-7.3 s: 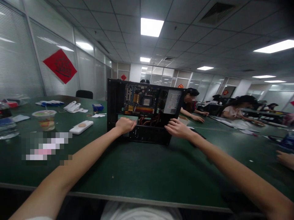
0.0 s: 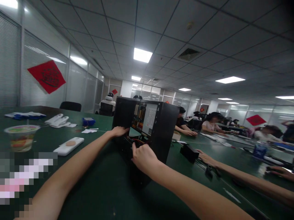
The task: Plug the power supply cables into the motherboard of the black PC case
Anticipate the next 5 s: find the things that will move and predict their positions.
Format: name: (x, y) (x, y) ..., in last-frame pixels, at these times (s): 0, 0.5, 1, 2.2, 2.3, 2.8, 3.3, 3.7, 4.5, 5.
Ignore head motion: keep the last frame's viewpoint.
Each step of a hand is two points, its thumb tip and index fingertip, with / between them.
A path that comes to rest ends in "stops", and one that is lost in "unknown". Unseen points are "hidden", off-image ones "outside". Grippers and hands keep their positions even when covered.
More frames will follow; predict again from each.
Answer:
black PC case: (143, 134) (146, 132) (148, 128) (150, 128) (150, 129) (151, 131) (151, 132) (152, 131) stops
multicolored power supply cable bundle: (137, 141) (137, 141) (137, 141) (137, 141) (137, 141) (137, 141) (137, 141) (157, 142) (151, 137) (152, 129)
left hand: (128, 130)/(128, 130) (140, 133)/(129, 140) (146, 137)/(135, 137) (143, 142)/(129, 143) (143, 143)/(129, 144) (145, 146)/(130, 146) (145, 149)/(131, 147) (145, 149)/(131, 147) (149, 146)/(146, 135) (147, 126)/(147, 126)
right hand: (132, 158)/(133, 145) (156, 147)/(162, 148) (161, 142)/(166, 143) (157, 143)/(165, 148) (157, 145)/(165, 149) (159, 147)/(167, 151) (160, 149)/(168, 152) (158, 147)/(161, 147) (153, 137)/(155, 140) (147, 120)/(149, 128)

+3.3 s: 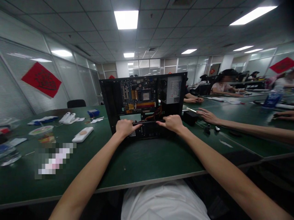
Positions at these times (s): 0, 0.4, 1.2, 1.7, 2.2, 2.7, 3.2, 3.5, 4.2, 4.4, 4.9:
multicolored power supply cable bundle: (152, 117) (151, 117) (144, 113) (144, 106) (145, 109) (146, 109) (144, 110) (144, 112) (147, 110) stops
left hand: (142, 125)/(131, 126) (141, 125)/(131, 126) (144, 122)/(140, 113) (139, 104)/(140, 104) (143, 102)/(145, 100) (143, 103)/(147, 98) (142, 104)/(144, 101) (142, 106)/(144, 104) (145, 106)/(142, 107) (145, 105)/(140, 105) (141, 105)/(139, 104)
right hand: (157, 122)/(165, 122) (153, 120)/(157, 120) (143, 113)/(148, 114) (136, 99)/(141, 106) (140, 100)/(145, 109) (143, 96)/(148, 109) (146, 105)/(143, 99) (144, 107)/(141, 102) (151, 106)/(148, 104) (151, 106)/(149, 105) (151, 106)/(151, 106)

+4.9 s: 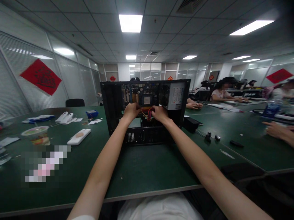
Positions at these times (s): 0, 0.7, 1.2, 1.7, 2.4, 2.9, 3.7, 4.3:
multicolored power supply cable bundle: (148, 114) (145, 120) (145, 120) (145, 120) (144, 120) (144, 120) (146, 119) (148, 120)
left hand: (142, 109)/(139, 108) (143, 117)/(146, 117) (142, 117)/(143, 117) stops
right hand: (152, 111)/(151, 110) (149, 117)/(150, 117) (150, 118)/(150, 118) (149, 116)/(147, 116) (148, 117)/(146, 115) (148, 118)/(147, 115) (151, 117)/(150, 118) (208, 131)/(204, 131)

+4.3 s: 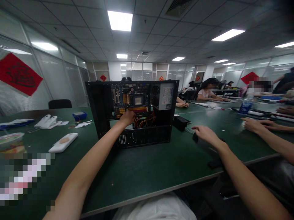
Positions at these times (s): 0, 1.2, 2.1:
left hand: (134, 117)/(135, 119) (134, 116)/(136, 118) (133, 127)/(128, 132)
right hand: (196, 129)/(193, 129) (190, 121)/(185, 120) (165, 129)/(163, 126)

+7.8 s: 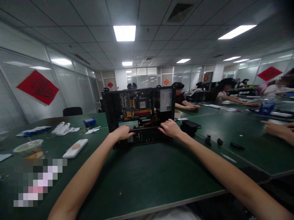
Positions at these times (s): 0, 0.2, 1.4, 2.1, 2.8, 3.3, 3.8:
multicolored power supply cable bundle: (149, 122) (149, 122) (149, 122) (149, 122) (149, 122) (143, 124) (142, 120)
left hand: (135, 133)/(128, 133) (133, 134)/(127, 135) (125, 138)/(124, 137) (127, 139)/(125, 137) (131, 137)/(128, 135) (133, 121)/(133, 121) (137, 121)/(136, 108)
right hand: (158, 128)/(163, 128) (159, 128)/(163, 128) (179, 193)/(177, 186) (184, 191)/(185, 195) (176, 187)/(184, 188) (132, 131)/(134, 129) (135, 116)/(136, 117)

